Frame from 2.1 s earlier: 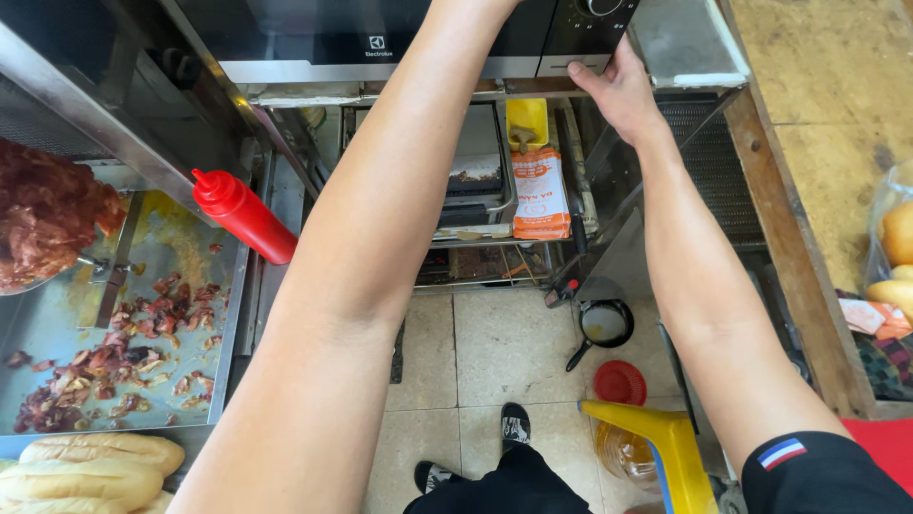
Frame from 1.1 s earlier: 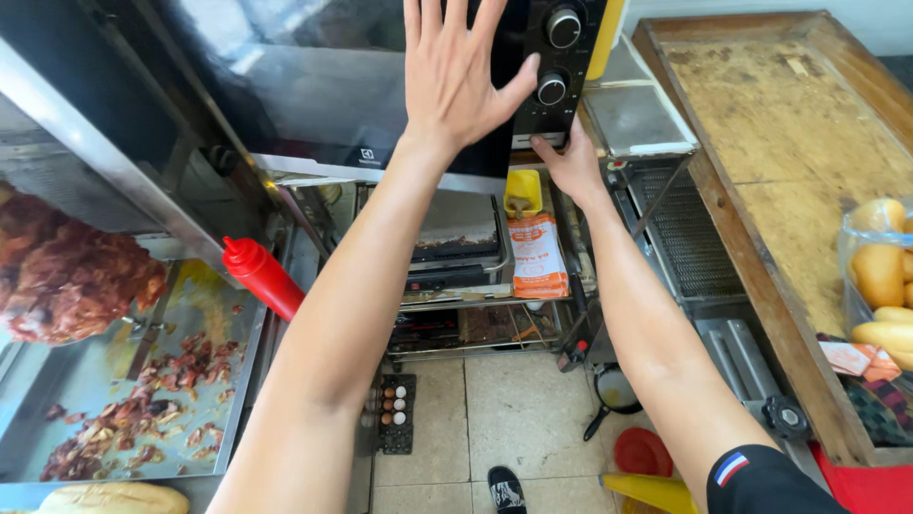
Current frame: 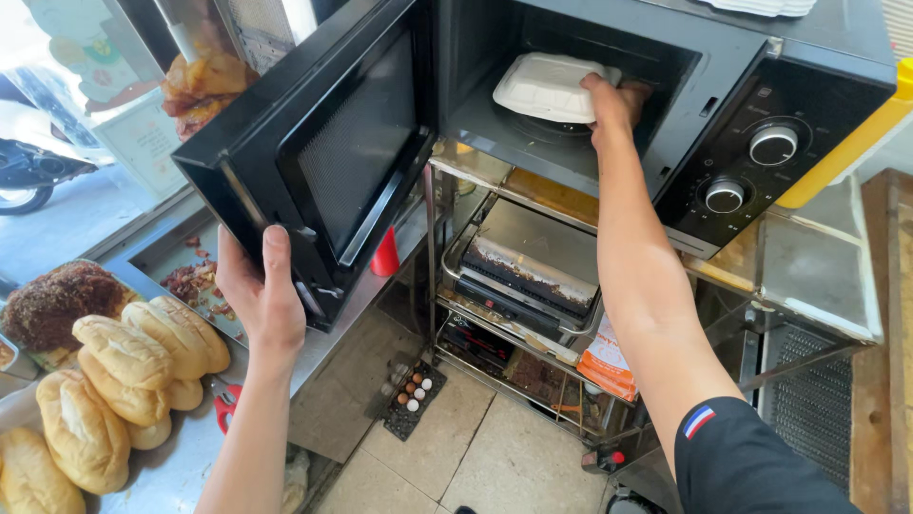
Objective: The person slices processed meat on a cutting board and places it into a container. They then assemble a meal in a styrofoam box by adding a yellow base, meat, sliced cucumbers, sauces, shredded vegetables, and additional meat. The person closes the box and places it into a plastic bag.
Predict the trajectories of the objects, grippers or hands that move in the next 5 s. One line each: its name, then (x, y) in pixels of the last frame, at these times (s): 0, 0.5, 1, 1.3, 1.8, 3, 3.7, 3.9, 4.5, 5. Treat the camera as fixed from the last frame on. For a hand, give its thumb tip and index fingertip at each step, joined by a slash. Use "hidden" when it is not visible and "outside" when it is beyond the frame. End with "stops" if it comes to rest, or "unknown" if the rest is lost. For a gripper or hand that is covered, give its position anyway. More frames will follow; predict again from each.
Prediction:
white styrofoam clamshell box: (553, 89) (531, 156) outside outside outside outside outside outside outside outside
black microwave door: (331, 150) (303, 188) hidden hidden hidden hidden hidden hidden hidden hidden
left hand: (277, 225)/(269, 206) (226, 325)/(190, 298) outside outside outside outside outside outside outside outside
right hand: (587, 79)/(622, 74) (571, 169)/(602, 140) outside/(258, 502) outside outside outside outside outside outside outside

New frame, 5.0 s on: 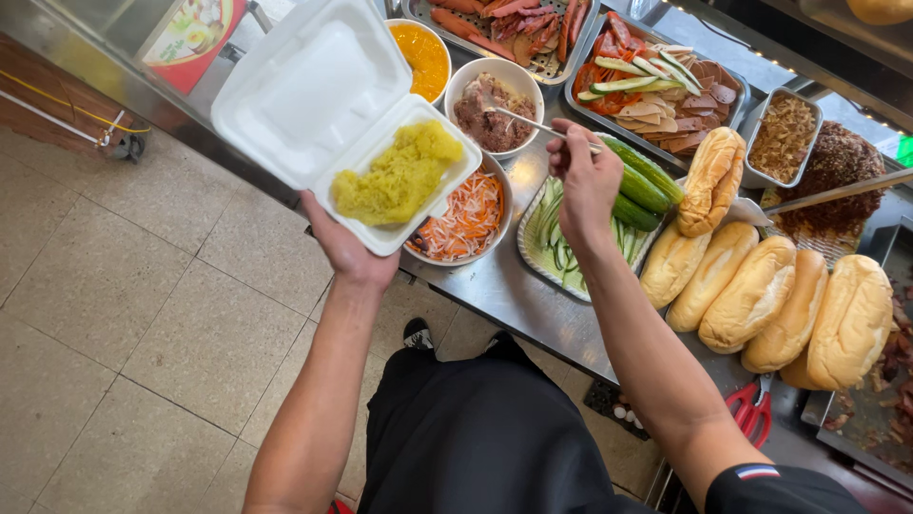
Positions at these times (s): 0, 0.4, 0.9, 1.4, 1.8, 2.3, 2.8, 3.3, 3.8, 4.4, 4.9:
white styrofoam clamshell box: (357, 138) (404, 90) (398, 92) (398, 104) (399, 109) (403, 108) (411, 100) (417, 97) (445, 111) (459, 121) (415, 137)
long metal spoon: (539, 126) (484, 155) (509, 171) (540, 132) (533, 174) (535, 166) (479, 201) (579, 147) (575, 184) (548, 166) (590, 155)
left hand: (297, 186)/(346, 139) (341, 152)/(375, 104) (328, 157)/(367, 109) (347, 169)/(378, 122) (345, 171)/(377, 126) (321, 156)/(377, 105) (322, 144)/(385, 101) (468, 184)/(438, 123) (478, 209)/(450, 131) (397, 161)/(447, 129) (326, 181)/(389, 140)
right hand: (573, 132)/(554, 126) (506, 231)/(504, 205) (578, 187)/(553, 178) (615, 138)/(585, 136) (597, 155)/(571, 161) (598, 172)/(574, 164) (525, 265)/(511, 242) (651, 183)/(626, 165) (643, 185)/(622, 178) (612, 176)/(594, 167) (627, 167)/(612, 161)

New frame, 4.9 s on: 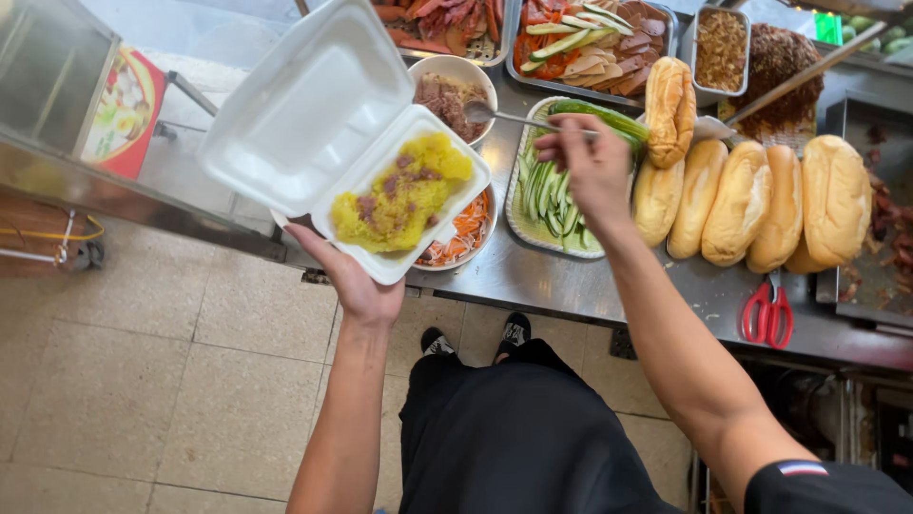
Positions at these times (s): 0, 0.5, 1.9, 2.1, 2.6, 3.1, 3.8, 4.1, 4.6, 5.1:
white styrofoam clamshell box: (364, 157) (493, 214) (655, 280) stops
long metal spoon: (531, 123) hidden (451, 132) stops
red-handled scissors: (770, 303) (770, 303) (790, 356) (798, 359) (785, 294) (765, 190) (736, 198) (713, 177) (671, 120) (626, 78)
cucumber strip: hidden hidden (555, 43) (555, 43) (555, 43) (542, 31) (534, 44) (558, 25) (559, 19) (540, 41)
left hand: (292, 226)/(339, 168) (418, 239)/(457, 197) (584, 203)/(566, 204) (579, 166)/(557, 171) (538, 59)/(533, 55) (519, 54)/(522, 45) (524, 42)/(514, 45) (545, 42)/(533, 41) (557, 33)/(547, 35) (542, 34)/(530, 31)
right hand: (569, 122)/(553, 121) (577, 195)/(586, 171) (755, 363)/(765, 345) (754, 365)/(774, 347) (736, 315)/(763, 287) (718, 240)/(743, 205) (695, 242)/(717, 204) (679, 229)/(700, 184) (646, 168)/(655, 134) (609, 110)/(598, 107)

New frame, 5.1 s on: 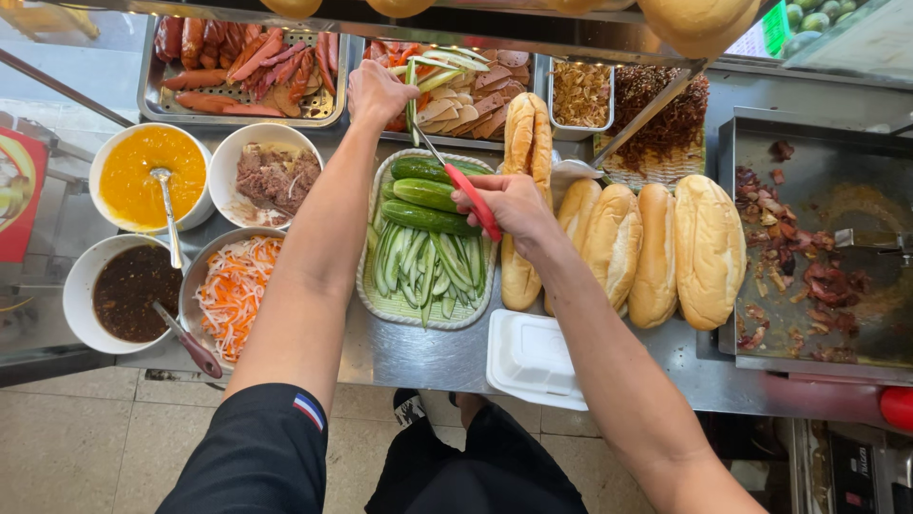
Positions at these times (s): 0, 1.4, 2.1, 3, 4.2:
white styrofoam clamshell box: (534, 358) (534, 358) (593, 360) (581, 352) (579, 357)
red-handled scissors: (454, 174) (688, 450) (617, 488) (600, 454) (658, 385)
cucumber strip: (414, 100) (615, 462) (596, 391) (579, 375) hidden
left hand: (415, 93)/(402, 91) (566, 457)/(574, 454) (572, 384)/(570, 371) (562, 374)/(564, 361) (538, 352)/(525, 344)
right hand: (459, 198)/(457, 187) (647, 479)/(681, 443) outside/(603, 505) (618, 506)/(584, 483) (644, 407)/(656, 380)

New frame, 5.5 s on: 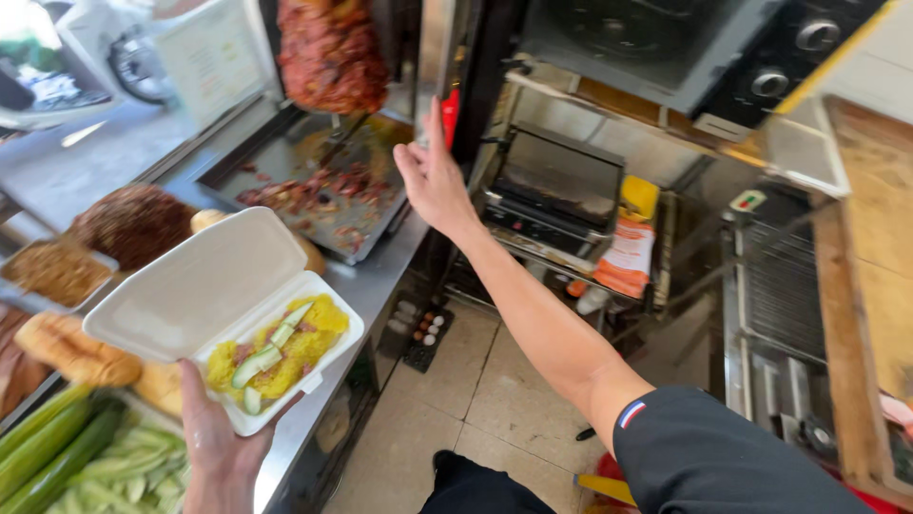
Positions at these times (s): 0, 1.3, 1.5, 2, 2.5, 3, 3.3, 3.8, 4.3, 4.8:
white styrofoam clamshell box: (240, 323) (537, 145) (534, 148) (451, 191) (401, 211) (333, 280) (318, 302) (315, 325) (315, 331) (319, 318)
black microwave door: hidden (646, 49) (636, 57) (642, 76) (610, 58) stops
red squeeze bottle: (449, 114) (449, 114) (449, 114) (449, 114) (449, 114) (447, 146) (425, 190) (414, 271) (439, 237) (449, 215)
round microwave timer knob: (769, 83) (804, 72) (787, 72) stops
left hand: (185, 357)/(243, 319) (493, 140)/(526, 149) (490, 144)/(524, 151) (414, 196)/(443, 193) (361, 233)/(393, 219) (301, 326)/(325, 298) (285, 353)/(315, 317) (280, 374)/(313, 335) (274, 384)/(309, 339) (275, 371)/(306, 330)
right hand: (397, 159)/(434, 106) (796, 75)/(826, 64) (757, 80)/(809, 61) (721, 66)/(734, 77) (527, 127)/(524, 130) (457, 134)/(434, 149) (435, 183)/(417, 176) (390, 314)/(382, 267) (411, 279)/(410, 227) (432, 246)/(436, 196)

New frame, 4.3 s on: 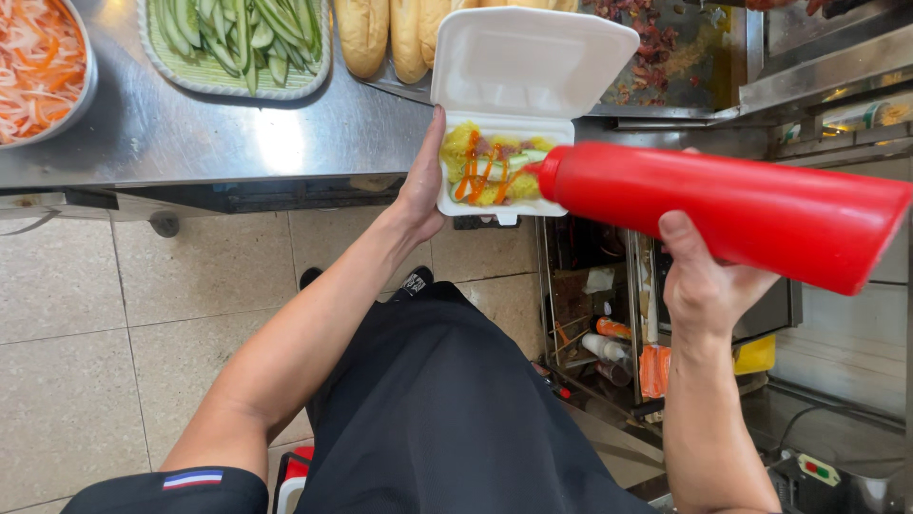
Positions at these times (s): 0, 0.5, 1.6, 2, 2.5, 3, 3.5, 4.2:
white styrofoam clamshell box: (511, 117) (527, 112) (506, 72) (226, 68) (95, 82) (451, 88) (678, 316) outside
red-handled scissors: (399, 90) (399, 90) (399, 90) (405, 95) (445, 133) (445, 133) (445, 133) hidden
red squeeze bottle: (720, 208) (778, 208) (758, 131) (724, 140) (724, 140) (724, 140) (724, 140) hidden
left hand: (439, 108)/(491, 113) (453, 101)/(500, 105) (435, 72)/(479, 75) (149, 117)/(239, 77) outside/(81, 89) (375, 65)/(433, 74) (654, 291)/(669, 300) (770, 491)/(751, 510)
right hand: (670, 209)/(748, 174) (727, 213)/(810, 185) (726, 148)/(703, 123) (456, 102)/(456, 86) (338, 88)/(331, 77) (572, 200)/(558, 194) (759, 445)/(731, 421) outside

